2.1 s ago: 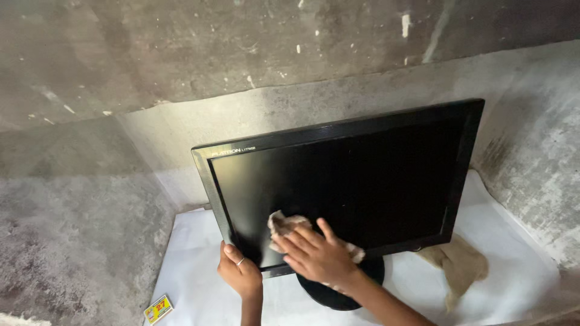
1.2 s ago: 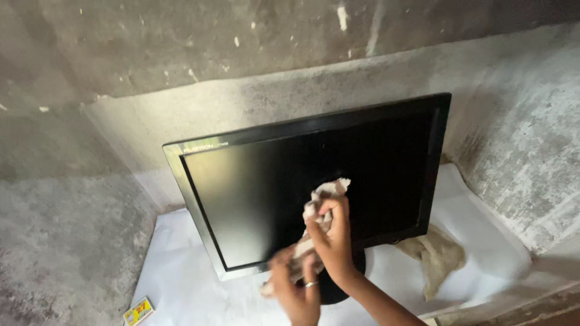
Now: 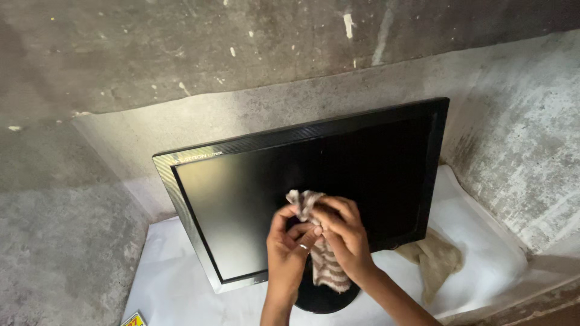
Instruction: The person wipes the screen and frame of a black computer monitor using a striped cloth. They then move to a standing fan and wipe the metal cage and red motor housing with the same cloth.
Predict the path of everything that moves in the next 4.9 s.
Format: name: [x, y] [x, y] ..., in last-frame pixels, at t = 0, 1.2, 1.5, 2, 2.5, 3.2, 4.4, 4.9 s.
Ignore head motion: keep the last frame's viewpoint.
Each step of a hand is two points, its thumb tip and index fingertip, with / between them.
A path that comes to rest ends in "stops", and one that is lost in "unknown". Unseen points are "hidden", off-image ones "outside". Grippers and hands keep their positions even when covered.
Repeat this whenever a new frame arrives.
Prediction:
brown and white striped cloth: [321, 243] [318, 143] [342, 136] [333, 147] [405, 137] [415, 138] hidden [385, 165]
left hand: [319, 231]/[305, 207] [256, 141]/[246, 119] [259, 135]/[248, 125] [257, 136]/[243, 128] [260, 136]/[246, 131] [275, 145]/[259, 135] [293, 158]/[274, 147] [289, 156]/[269, 143]
right hand: [323, 225]/[313, 213] [279, 141]/[285, 122] [309, 123]/[322, 110] [280, 130]/[275, 102] [367, 98]/[375, 103] [358, 115]/[366, 111] unknown

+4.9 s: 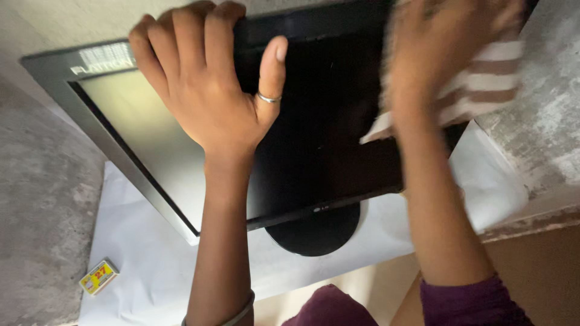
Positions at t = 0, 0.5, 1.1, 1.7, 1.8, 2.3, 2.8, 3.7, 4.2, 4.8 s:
brown and white striped cloth: [453, 72] [452, 41] [547, 1] [489, 86] [474, 112] [498, 76] [481, 110] [449, 120] [496, 45] [516, 28]
left hand: [279, 38]/[232, 1] [273, 22]/outside outside outside outside outside outside outside outside outside
right hand: outside outside outside [551, 18]/[549, 18] [520, 57]/[525, 49] [560, 3]/[542, 11] [481, 87]/[539, 66] [351, 149]/[364, 93] [379, 76]/outside [421, 4]/outside

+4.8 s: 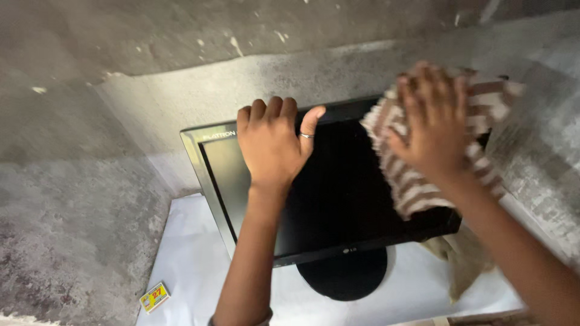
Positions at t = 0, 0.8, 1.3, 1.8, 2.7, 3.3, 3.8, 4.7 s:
brown and white striped cloth: [437, 143] [436, 131] [368, 143] [432, 141] [400, 141] [325, 170] [305, 226] [304, 235]
left hand: [323, 105]/[290, 120] [349, 129]/[291, 118] [307, 142]/[269, 117] [284, 141]/[242, 120] [272, 131]/[236, 109] [222, 153]/[236, 159] [213, 218]/[244, 193] [234, 255]/[250, 228]
right hand: [383, 130]/[406, 82] [440, 80]/[443, 78] [321, 104]/[337, 95] [422, 93]/[432, 89] [367, 94]/[375, 95] [269, 132]/[280, 119] [259, 217]/[259, 182] [267, 239]/[256, 215]

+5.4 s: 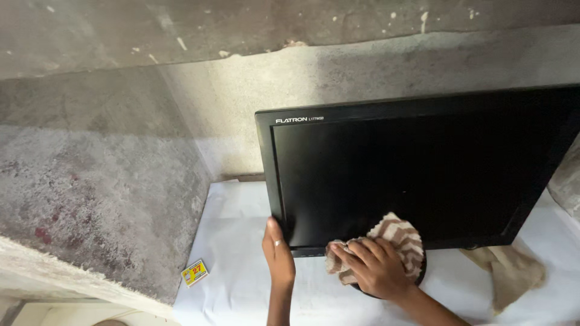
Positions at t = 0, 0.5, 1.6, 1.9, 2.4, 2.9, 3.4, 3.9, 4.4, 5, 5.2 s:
brown and white striped cloth: [385, 250] [340, 257] [332, 217] [342, 206] [338, 229] [335, 197] [349, 260] [337, 258] [369, 264] [382, 271] [397, 277]
left hand: [269, 218]/[284, 213] [263, 238]/[279, 217] [270, 226]/[282, 187] [272, 223]/[284, 185] [270, 227]/[283, 185] [279, 223]/[287, 182] [273, 208]/[284, 188] [282, 214]/[288, 198] [286, 215]/[279, 203] [334, 244]/[299, 239] [367, 262]/[344, 243]
right hand: [347, 262]/[335, 246] [303, 259]/[300, 252] [299, 209]/[288, 196] [298, 190]/[288, 183] [307, 219]/[297, 208] [302, 186]/[296, 164] [330, 252]/[321, 240] [314, 258]/[317, 246] [393, 237]/[380, 227] [379, 253]/[380, 238] [409, 254]/[414, 241]

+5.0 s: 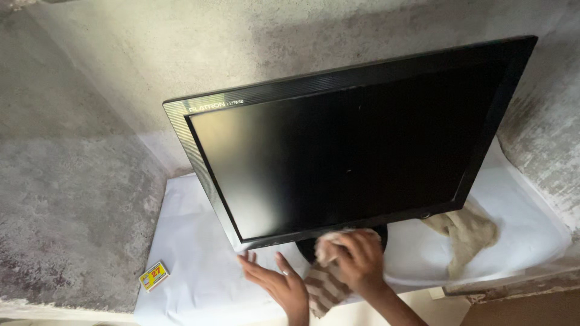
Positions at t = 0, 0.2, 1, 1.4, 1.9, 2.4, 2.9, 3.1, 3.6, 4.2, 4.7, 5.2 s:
brown and white striped cloth: [332, 270] [351, 270] [342, 290] [322, 304] [325, 302] [356, 283] [351, 275] [347, 255] [331, 289] [345, 277] [371, 269] [423, 257]
left hand: [278, 254]/[244, 253] [318, 262]/[294, 246] [309, 255]/[303, 247] [300, 251]/[287, 244] [298, 251]/[289, 248] [322, 256]/[296, 244] [311, 250]/[298, 240] [310, 248]/[298, 240] [299, 252]/[292, 250] [306, 247]/[292, 237] [332, 241]/[313, 228] [344, 242]/[337, 236]
right hand: [329, 252]/[327, 238] [360, 246]/[365, 231] [338, 265]/[347, 245] [299, 264]/[304, 248] [311, 266]/[309, 247] [350, 246]/[353, 235] [353, 243]/[353, 229] [345, 218]/[349, 215] [319, 281]/[326, 251] [332, 286]/[335, 246] [373, 245]/[374, 232] [444, 249]/[444, 236]

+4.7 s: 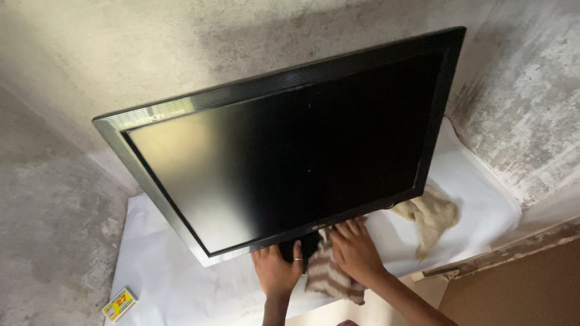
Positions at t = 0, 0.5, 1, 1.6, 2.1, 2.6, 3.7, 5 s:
brown and white striped cloth: [333, 266] [379, 248] [372, 247] [381, 238] [388, 234] [393, 226] [337, 234] [307, 271]
left hand: [295, 243]/[276, 233] [308, 243]/[301, 238] [351, 236]/[319, 228] [355, 212]/[348, 202] [364, 209]/[353, 200] [361, 207]/[356, 203] [316, 230]/[327, 233] [274, 263]/[260, 259]
right hand: [334, 243]/[334, 230] [396, 239]/[394, 227] [383, 234]/[387, 223] [388, 228]/[381, 218] [391, 231]/[388, 220] [397, 224]/[396, 217] [322, 253]/[325, 238] [295, 280]/[292, 271]

